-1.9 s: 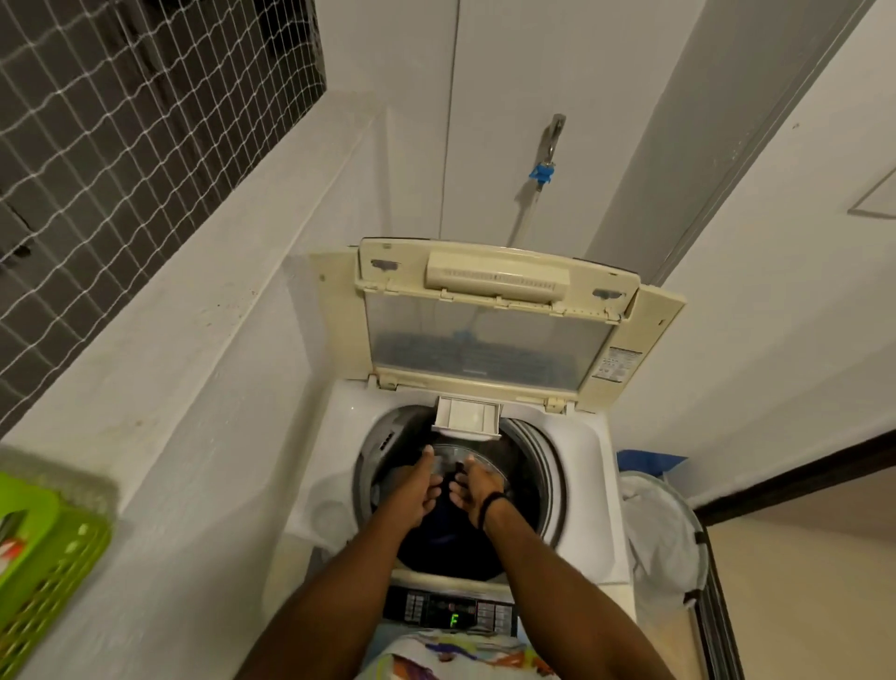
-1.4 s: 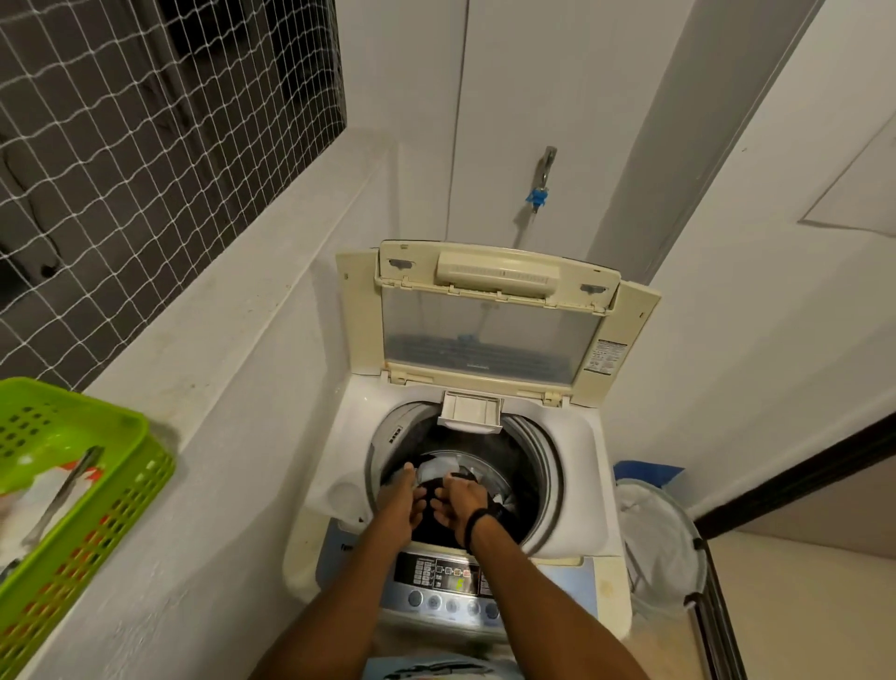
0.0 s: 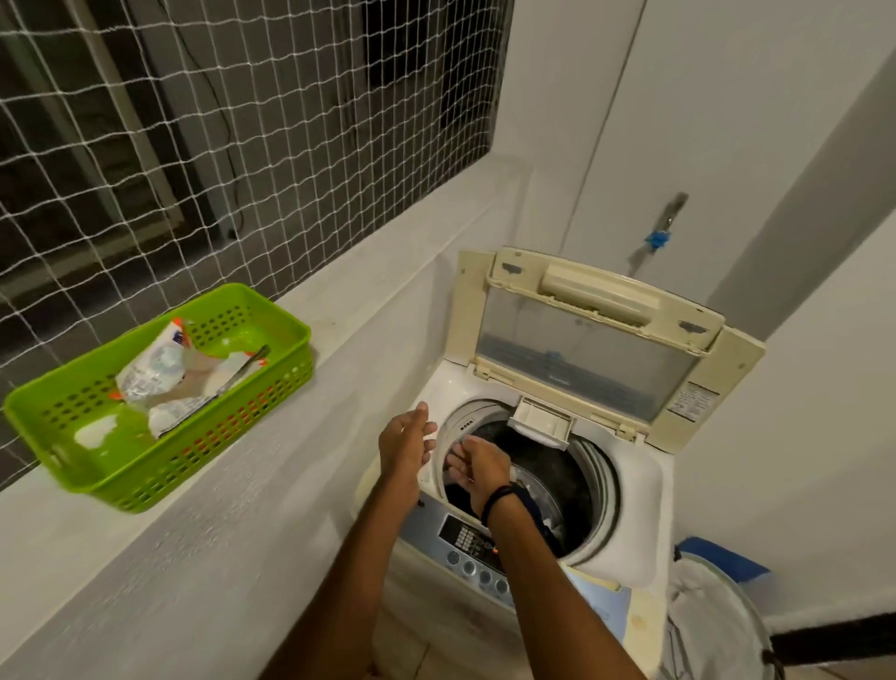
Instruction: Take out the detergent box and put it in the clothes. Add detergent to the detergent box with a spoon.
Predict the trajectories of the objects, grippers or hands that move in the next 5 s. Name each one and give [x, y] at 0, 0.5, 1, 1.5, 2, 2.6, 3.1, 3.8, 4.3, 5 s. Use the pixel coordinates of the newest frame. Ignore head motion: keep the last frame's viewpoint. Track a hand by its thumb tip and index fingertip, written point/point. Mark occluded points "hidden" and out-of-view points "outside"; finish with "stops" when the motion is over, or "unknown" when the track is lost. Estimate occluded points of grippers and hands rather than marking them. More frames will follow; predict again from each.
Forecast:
metal spoon: [238, 372] [238, 372] [238, 372] [238, 372] [235, 378] [240, 384] [217, 369] [215, 364] [214, 380] [202, 388]
white and orange detergent packet: [182, 381] [182, 381] [182, 381] [182, 381] [211, 395] [208, 400] [207, 394] [210, 410] [207, 408] [201, 406]
left hand: [421, 405]/[427, 415] [303, 311]/[296, 306] [155, 289]/[134, 274] [161, 368]/[108, 340] [160, 354]/[159, 367] [149, 356]/[166, 365] [135, 369]/[162, 361] [176, 403]/[151, 342] [187, 398]/[148, 335] [185, 401]/[143, 338]
right hand: [461, 452]/[462, 448] [389, 338]/[393, 331] [327, 293]/[327, 285] [252, 318]/[242, 320] [251, 349]/[237, 341] [254, 358]/[246, 351] [241, 340]/[228, 329] [245, 345]/[240, 344] [235, 354]/[224, 361] [215, 363]/[214, 368]

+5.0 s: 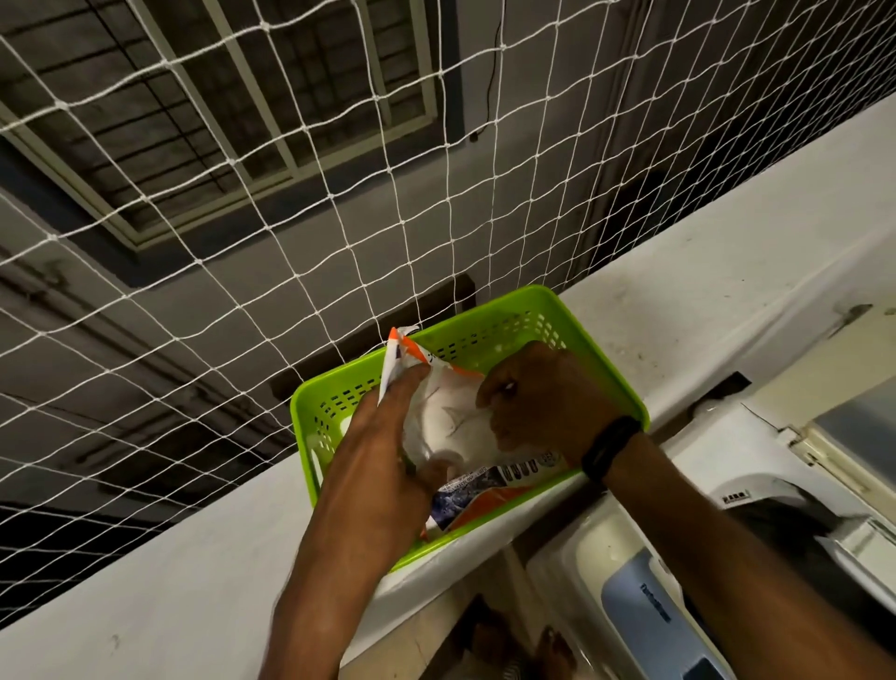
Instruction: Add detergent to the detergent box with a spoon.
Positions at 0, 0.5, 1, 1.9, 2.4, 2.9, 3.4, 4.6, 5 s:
metal spoon: [468, 415] [497, 403] [514, 414] [524, 414] [586, 434] [892, 518] outside outside outside
white and orange detergent packet: [462, 437] [476, 441] [484, 447] [481, 444] [526, 463] stops
left hand: [459, 462]/[430, 361] [455, 459]/[439, 374] [456, 458]/[457, 399] [462, 462]/[453, 400] [466, 447]/[472, 414] [848, 526]/[839, 469] outside [852, 557]/[847, 555] [859, 557]/[869, 563]
right hand: [492, 397]/[487, 396] [550, 393]/[529, 401] [561, 399]/[546, 411] [554, 406]/[544, 411] [648, 423]/[619, 426] outside outside outside outside

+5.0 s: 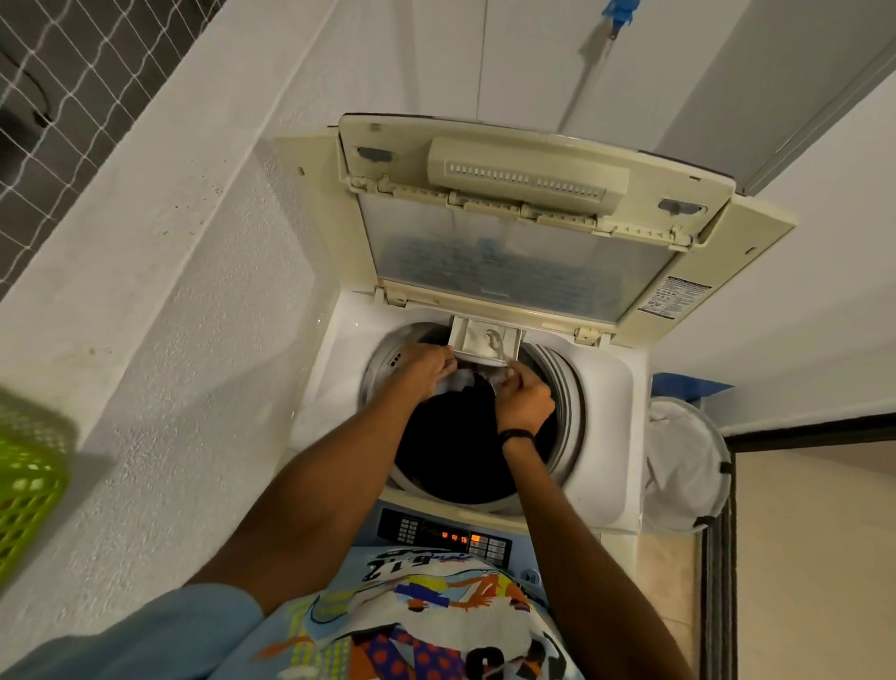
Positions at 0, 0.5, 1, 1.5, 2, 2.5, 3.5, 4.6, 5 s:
metal spoon: [501, 352] [397, 322] outside outside outside outside outside [499, 333] [498, 342]
left hand: [453, 351]/[456, 352] [336, 334]/[339, 325] outside outside outside outside outside [430, 323]/[437, 317] [441, 345]/[448, 339]
right hand: [516, 377]/[512, 364] [414, 353]/[406, 344] outside outside outside outside [17, 441]/outside [524, 353]/[511, 345] [511, 379]/[505, 358]

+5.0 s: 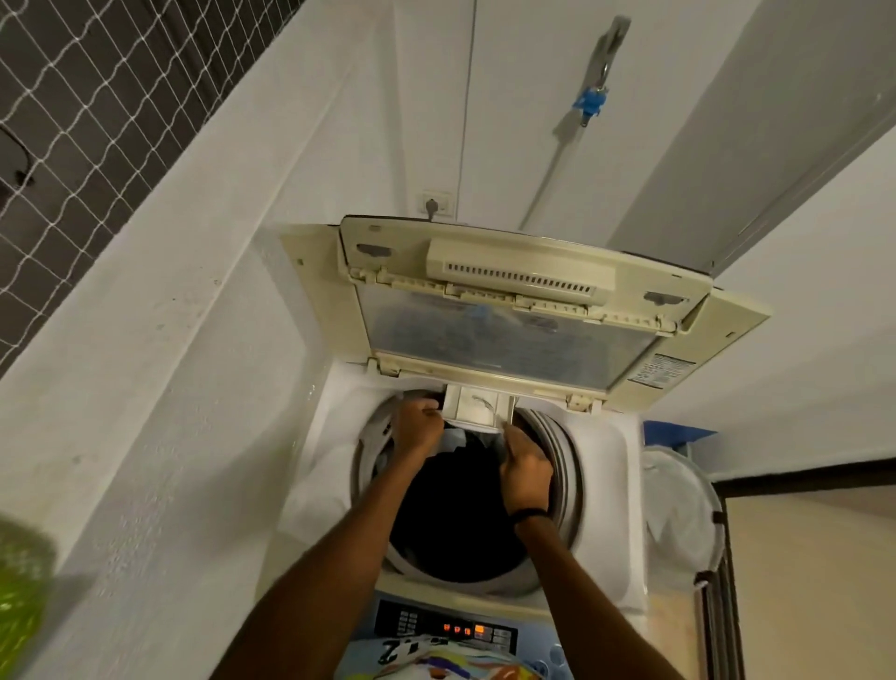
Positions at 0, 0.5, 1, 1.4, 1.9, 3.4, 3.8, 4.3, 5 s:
metal spoon: [493, 412] [487, 414] [466, 410] [321, 419] outside outside outside outside [430, 424]
left hand: [436, 417]/[442, 410] [435, 423]/[438, 419] [409, 409]/[414, 397] [231, 460]/[229, 434] outside outside outside outside [271, 432]/[273, 398]
right hand: [508, 451]/[500, 428] [504, 449]/[496, 424] [484, 425]/[481, 423] [373, 423]/[361, 425] outside outside outside outside [478, 442]/[469, 432]

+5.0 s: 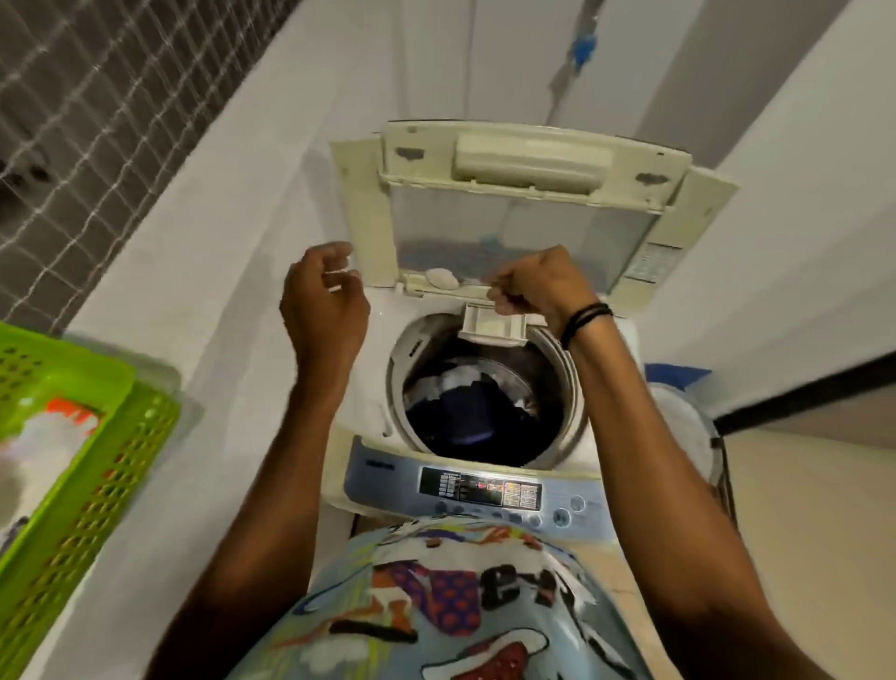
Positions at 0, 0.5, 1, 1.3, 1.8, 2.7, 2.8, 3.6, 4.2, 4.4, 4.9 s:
metal spoon: [466, 282] [520, 309] [506, 320] [515, 320] [413, 284] [24, 442] [17, 437] outside [10, 492] outside outside
white and orange detergent packet: [35, 470] [35, 470] [35, 470] [35, 470] [35, 470] [36, 473] [42, 471] [88, 470] [114, 470] [127, 468] [138, 456]
left hand: [346, 274]/[346, 248] [458, 315]/[461, 308] [463, 334]/[471, 338] [453, 317]/[462, 308] [330, 254]/[328, 238] outside outside outside outside outside outside
right hand: [507, 290]/[498, 290] [534, 319]/[528, 318] [520, 352]/[515, 329] [530, 339]/[521, 330] [444, 295]/[437, 293] [41, 398]/[25, 409] [27, 405]/[18, 409] outside [7, 453]/[41, 457] outside/[29, 437] [48, 400]/[16, 422]

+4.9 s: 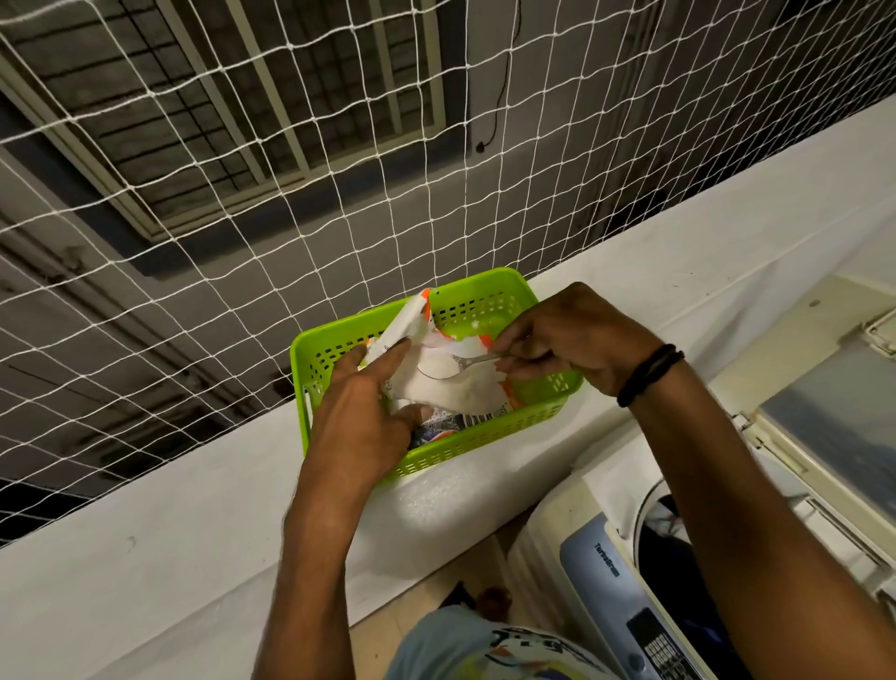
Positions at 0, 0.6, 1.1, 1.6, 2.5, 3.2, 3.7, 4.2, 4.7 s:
metal spoon: [466, 362] [505, 367] [711, 420] outside [891, 573] outside [810, 444] [576, 345] [469, 363]
left hand: [426, 407]/[407, 334] [421, 402]/[423, 341] [610, 394]/[636, 344] [804, 496]/[837, 475] [799, 537]/[806, 517] [804, 496]/[815, 477] [726, 419]/[740, 391] [427, 384]/[435, 364] [420, 412]/[398, 353]
right hand: [528, 353]/[504, 352] [569, 370]/[546, 361] [797, 464]/[763, 440] outside outside outside [874, 480]/[872, 476] [616, 354]/[608, 352] [498, 345]/[490, 351]

